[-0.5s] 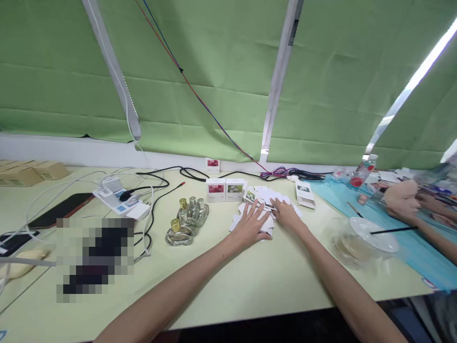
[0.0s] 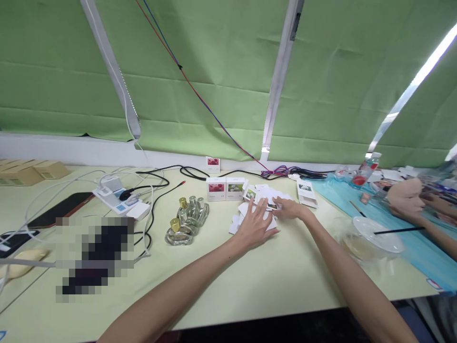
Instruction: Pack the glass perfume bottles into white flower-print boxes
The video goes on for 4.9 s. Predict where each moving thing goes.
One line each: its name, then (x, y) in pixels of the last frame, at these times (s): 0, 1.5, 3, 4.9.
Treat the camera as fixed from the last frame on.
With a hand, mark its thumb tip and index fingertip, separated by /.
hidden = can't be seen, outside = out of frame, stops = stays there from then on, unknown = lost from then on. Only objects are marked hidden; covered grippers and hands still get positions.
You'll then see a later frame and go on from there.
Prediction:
white box with green flower print: (236, 189) (236, 189) (237, 191) (229, 246)
white box with dark yellow flower print: (306, 192) (296, 190) (280, 189) (280, 191)
white box with green flower print: (252, 195) (254, 192) (258, 186) hidden
left hand: (278, 230)/(273, 215) (280, 214)/(276, 197) (235, 188)/(237, 186) (223, 243)/(207, 252)
right hand: (273, 211)/(272, 199) (293, 196)/(293, 189) (270, 193)/(273, 186) (242, 236)/(243, 232)

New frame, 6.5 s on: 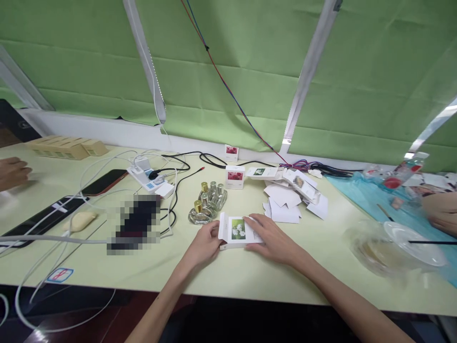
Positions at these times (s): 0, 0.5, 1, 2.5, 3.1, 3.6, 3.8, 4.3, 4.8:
white box with green flower print: (241, 231) (245, 230) (245, 230) hidden (255, 199) stops
glass perfume bottle with silver cap: hidden hidden hidden hidden (238, 234) (231, 227) (228, 224) (219, 215) (217, 219)
white folded cardboard insert: hidden hidden hidden (237, 227) (238, 219) (245, 232) (245, 233) (264, 201) (276, 191)
left hand: (227, 240)/(231, 229) (226, 239)/(234, 231) (224, 235)/(227, 222) (224, 238)/(227, 237) (229, 232)/(227, 230) unknown
right hand: (247, 247)/(243, 219) (247, 247)/(242, 215) (246, 247)/(241, 214) (265, 194)/(261, 188) (236, 229)/(231, 212) (248, 218)/(246, 208) (252, 217)/(251, 209) (270, 187)/(272, 185) (244, 210)/(237, 203)

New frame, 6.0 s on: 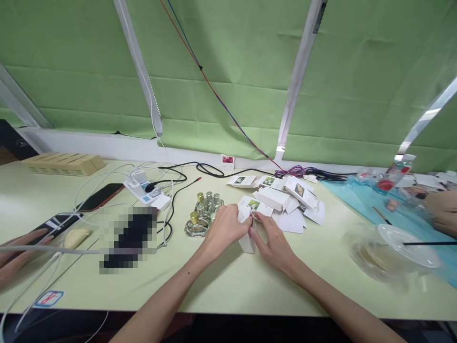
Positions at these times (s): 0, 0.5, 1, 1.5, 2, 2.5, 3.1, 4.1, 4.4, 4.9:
white box with red flower print: (246, 232) (249, 248) (249, 249) (255, 250) (252, 249) (252, 250) (255, 250) (279, 247) (289, 240) (281, 245)
pinkish glass perfume bottle with gold cap: hidden hidden hidden hidden hidden hidden hidden (226, 251) (232, 253) (241, 251)
left hand: (248, 218)/(237, 225) (244, 244)/(227, 255) (226, 237)/(223, 251) (237, 263)/(240, 248) (243, 268)/(248, 248) (242, 261)/(240, 245) (249, 264)/(247, 259) (223, 249)/(223, 254) (225, 242)/(225, 244) (236, 238)/(238, 244)
right hand: (255, 230)/(252, 213) (258, 269)/(248, 230) (264, 240)/(262, 233) (275, 238)/(269, 232) (253, 272)/(247, 234) (255, 273)/(250, 234) (259, 275)/(252, 234) (287, 267)/(273, 233) (295, 257)/(285, 233) (278, 225)/(273, 221)

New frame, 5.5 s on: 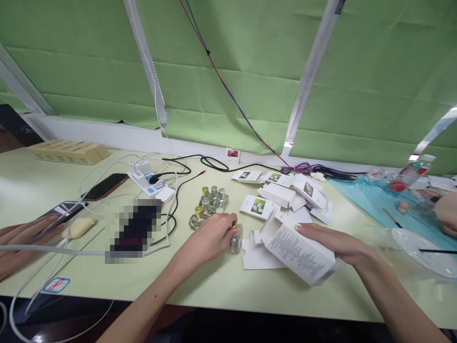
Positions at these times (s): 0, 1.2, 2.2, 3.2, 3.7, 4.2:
white box with green flower print: (258, 207) (258, 207) (258, 207) (258, 207) (253, 204) (233, 172)
white box with red flower print: (298, 250) (228, 172) (211, 178) (212, 177) (213, 176) (208, 180)
white box with dark green flower print: (246, 176) (246, 176) (246, 176) (234, 173) (238, 175) (238, 175)
pinkish glass perfume bottle with gold cap: (235, 237) (231, 228) stops
left hand: (234, 228)/(232, 237) (193, 183)/(206, 192) (206, 172)/(206, 174) (206, 178)/(207, 175) (217, 178)/(218, 175) (208, 180)/(210, 175)
right hand: (295, 226)/(287, 233) (229, 156)/(225, 166) (270, 175)/(274, 166) (227, 181)/(236, 177) (256, 214)/(249, 198) (242, 171)/(238, 162)

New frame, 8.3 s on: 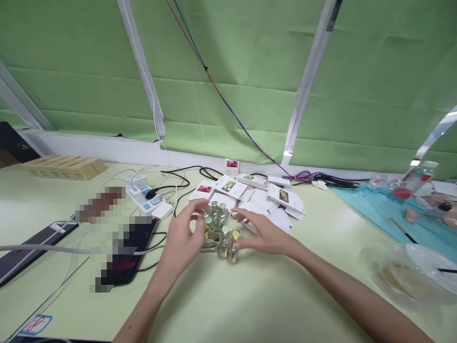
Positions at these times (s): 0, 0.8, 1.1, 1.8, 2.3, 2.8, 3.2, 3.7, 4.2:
glass perfume bottle with silver cap: (224, 243) (232, 239) (233, 234) (231, 230) (229, 225) (229, 225) (231, 225) hidden hidden
pinkish glass perfume bottle with gold cap: (234, 247) (241, 242) (243, 237) (241, 232) (238, 225) (238, 226) (239, 226) (239, 222) (241, 220)
glass perfume bottle with silver cap: (210, 228) (209, 231) (206, 234) (207, 232) (199, 234) (198, 233) (200, 231) hidden hidden
left hand: (209, 213)/(215, 205) (212, 249)/(209, 227) (213, 251)/(206, 244) (204, 247)/(203, 218) (210, 245)/(203, 213) (213, 246)/(206, 214) (216, 245)/(206, 213) (214, 240)/(208, 219) (214, 244)/(209, 216)
right hand: (235, 237)/(231, 208) (228, 255)/(236, 219) (230, 247)/(238, 214) (227, 244)/(236, 210) (223, 244)/(237, 200) (226, 241)/(234, 204) (233, 235)/(241, 207) (222, 243)/(217, 227) (205, 229)/(209, 223)

